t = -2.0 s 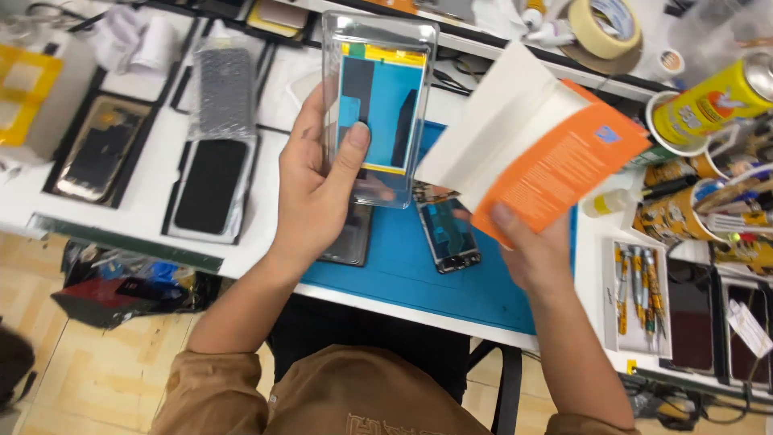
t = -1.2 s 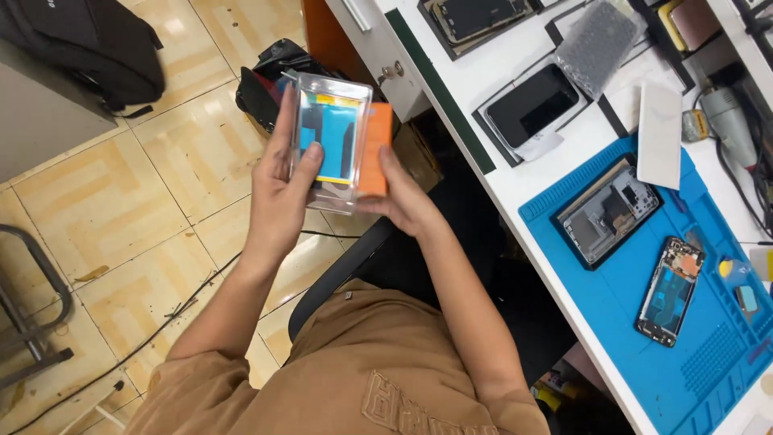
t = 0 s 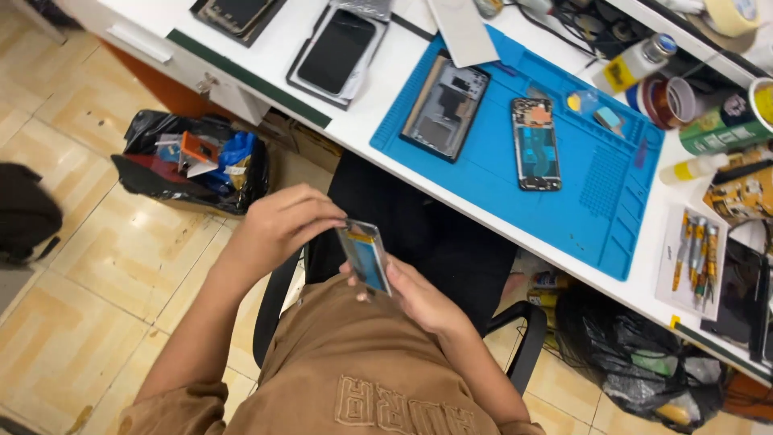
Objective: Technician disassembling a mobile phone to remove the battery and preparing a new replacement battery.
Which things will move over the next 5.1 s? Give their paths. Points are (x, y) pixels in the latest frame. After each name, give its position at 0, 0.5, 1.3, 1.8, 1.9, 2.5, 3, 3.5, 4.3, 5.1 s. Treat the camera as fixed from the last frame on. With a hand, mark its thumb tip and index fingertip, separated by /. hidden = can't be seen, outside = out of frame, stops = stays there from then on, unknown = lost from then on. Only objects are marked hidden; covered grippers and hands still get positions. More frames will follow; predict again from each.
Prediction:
clear plastic battery case: (366, 257) (396, 262) (401, 257) (399, 260) (398, 259) (391, 265) stops
yellow-edged phone battery: (366, 260) (396, 262) (401, 255) (399, 257) (398, 257) (390, 263) stops
black-screened smartphone: (337, 51) (337, 51) (351, 41) (374, 18) outside (371, 56) (396, 70) (384, 60) (350, 32) (341, 14)
blue protective film: (366, 263) (396, 265) (401, 256) (399, 259) (398, 259) (390, 265) stops
left hand: (344, 216)/(345, 215) (380, 223)/(384, 219) (356, 73)/(316, 46) (357, 42)/(347, 40) (354, 35)/(338, 34) (323, 20)/(396, 2) (348, 38)/(421, 18) (336, 30)/(404, 7) outside outside
right hand: (393, 254)/(354, 244) (419, 258)/(381, 253) (424, 250)/(386, 251) (421, 252)/(382, 252) (420, 253)/(382, 250) (413, 258)/(376, 256) (415, 258)/(379, 254) (418, 257)/(382, 254) (418, 258)/(379, 259) (416, 258)/(376, 259)

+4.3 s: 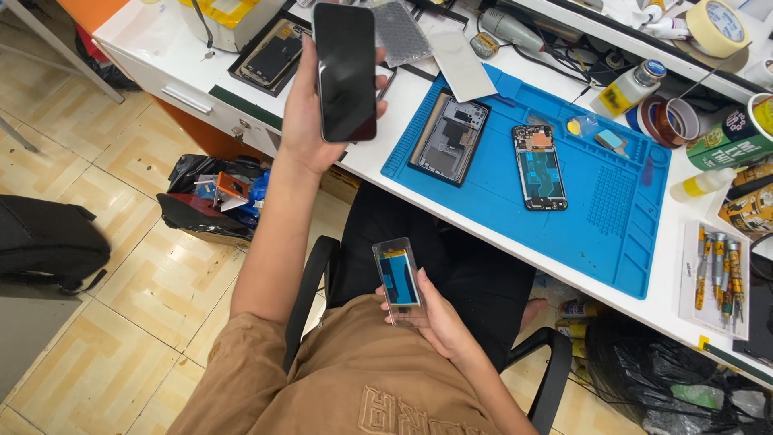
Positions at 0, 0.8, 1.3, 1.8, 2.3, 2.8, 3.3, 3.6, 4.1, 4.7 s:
clear plastic battery case: (400, 280) (397, 281) (424, 274) (449, 273) (454, 278) (458, 282) (459, 281) (457, 282) (450, 283) (438, 314)
yellow-edged phone battery: (399, 278) (397, 280) (423, 271) (448, 271) (451, 274) (456, 280) (456, 278) (454, 279) (446, 280) (438, 314)
black-screened smartphone: (347, 73) (343, 60) (359, 89) (372, 100) stops
blue protective film: (399, 280) (397, 282) (423, 274) (448, 273) (451, 276) (455, 282) (456, 280) (454, 281) (446, 282) (439, 318)
left hand: (305, 43)/(367, 34) (322, 26)/(348, 26) (364, 84)/(357, 46) (447, 227)/(458, 215) (459, 240)/(469, 227) (462, 248)/(469, 232) (458, 250)/(467, 233) (455, 252)/(463, 235) (451, 238)/(452, 228) (421, 285)/(429, 286)
right hand: (421, 272)/(386, 274) (419, 272)/(384, 275) (453, 264)/(401, 261) (484, 275)/(425, 264) (484, 285)/(436, 264) (492, 292)/(446, 261) (488, 294)/(446, 260) (487, 294)/(445, 262) (476, 298)/(430, 273) (472, 311)/(418, 315)

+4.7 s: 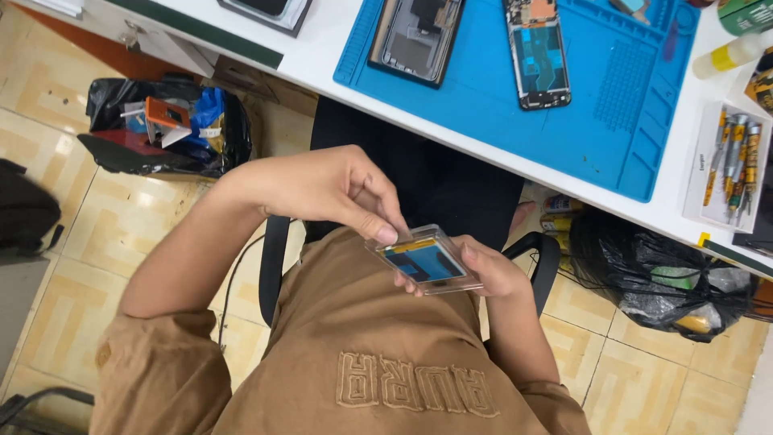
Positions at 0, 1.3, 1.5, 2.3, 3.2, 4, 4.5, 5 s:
clear plastic battery case: (424, 260) (411, 264) (410, 269) (494, 169) (466, 168) (456, 173) (453, 173) (464, 170)
yellow-edged phone battery: (424, 260) (410, 264) (409, 269) (485, 169) (462, 169) (451, 172) (449, 172) (461, 169)
blue protective film: (425, 263) (410, 266) (409, 271) (484, 173) (462, 172) (451, 175) (448, 175) (460, 173)
left hand: (399, 233)/(409, 230) (389, 242)/(400, 240) (384, 243)/(396, 242) (452, 238)/(461, 230) (439, 233)/(442, 232) (430, 241)/(431, 233) (430, 236)/(438, 234) (444, 233)/(445, 232)
right hand: (464, 248)/(401, 256) (449, 249)/(388, 253) (448, 252)/(390, 257) (541, 186)/(460, 152) (512, 181)/(444, 150) (497, 180)/(437, 152) (503, 182)/(435, 153) (510, 185)/(451, 149)

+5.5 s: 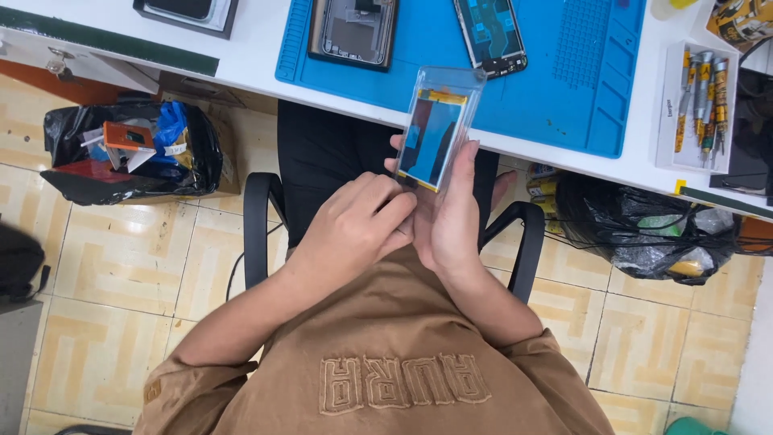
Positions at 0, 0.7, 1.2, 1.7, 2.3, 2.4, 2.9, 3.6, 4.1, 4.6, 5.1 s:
clear plastic battery case: (437, 140) (447, 128) (352, 167) (339, 144) (338, 155) (338, 156) (319, 155) (329, 156) (337, 159) (306, 172) (82, 143)
yellow-edged phone battery: (432, 139) (444, 132) (353, 171) (337, 144) (337, 158) (338, 161) (346, 160) (316, 173) (305, 178) (314, 179) (119, 134)
blue protective film: (432, 143) (440, 136) hidden hidden (337, 158) (339, 163) (346, 162) hidden hidden hidden hidden
left hand: (419, 219)/(411, 208) (438, 217)/(421, 206) (375, 250)/(355, 244) (347, 205)/(343, 200) (339, 194)/(331, 151) (339, 189)/(334, 152) (300, 184)/(279, 160) (314, 177)/(313, 178) (307, 182)/(310, 181) (309, 185)/(310, 179) (120, 133)/(124, 138)
right hand: (479, 158)/(436, 118) (487, 150)/(500, 93) (363, 184)/(379, 137) (342, 144)/(346, 128) (344, 149)/(345, 138) (347, 150)/(348, 139) (365, 150)/(351, 142) (337, 156)/(332, 141) (344, 165)/(341, 157) (332, 172)/(325, 151) (350, 151)/(337, 150)

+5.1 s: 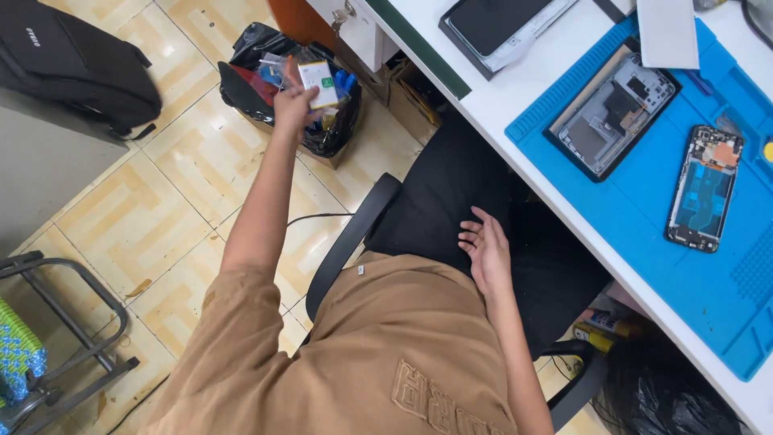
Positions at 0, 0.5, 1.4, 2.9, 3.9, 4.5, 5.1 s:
clear plastic battery case: (290, 75) (278, 63) hidden hidden hidden hidden hidden
yellow-edged phone battery: (318, 85) (359, 114) (493, 211) (612, 319) (624, 298) (567, 271) (547, 235)
blue protective film: hidden hidden (515, 213) (662, 349) (423, 209) (282, 89) (298, 89)
left hand: (322, 85)/(316, 89) (314, 88)/(292, 85) (465, 216)/(472, 205) (663, 323)/(670, 322) (393, 183)/(403, 168) (267, 97)/(265, 90) (254, 65)/(255, 68)
right hand: (492, 218)/(476, 207) (478, 203)/(466, 197) (459, 259)/(508, 202) (630, 322)/(545, 293) (674, 316)/(599, 274) (610, 276)/(538, 234) (593, 241)/(514, 214)

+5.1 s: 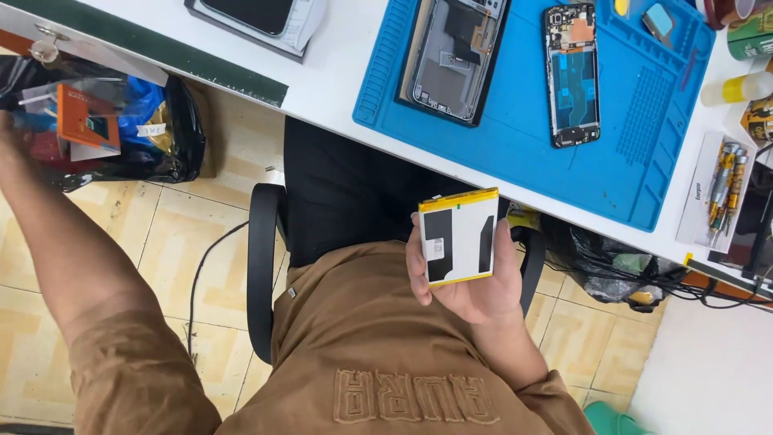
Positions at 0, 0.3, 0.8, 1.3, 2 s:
yellow-edged phone battery: (459, 237) (445, 231) (498, 310) (551, 327) (551, 335)
blue protective film: (84, 155) (93, 164) (118, 192) (118, 192) hidden
left hand: (17, 115)/(21, 118) (10, 124)/(19, 137) (496, 298)/(502, 283) (547, 309)/(556, 274) (555, 327)/(561, 297)
right hand: (505, 226)/(417, 223) (494, 220)/(402, 214) (531, 313)/(450, 277) (585, 330)/(494, 294) (583, 323)/(490, 298)

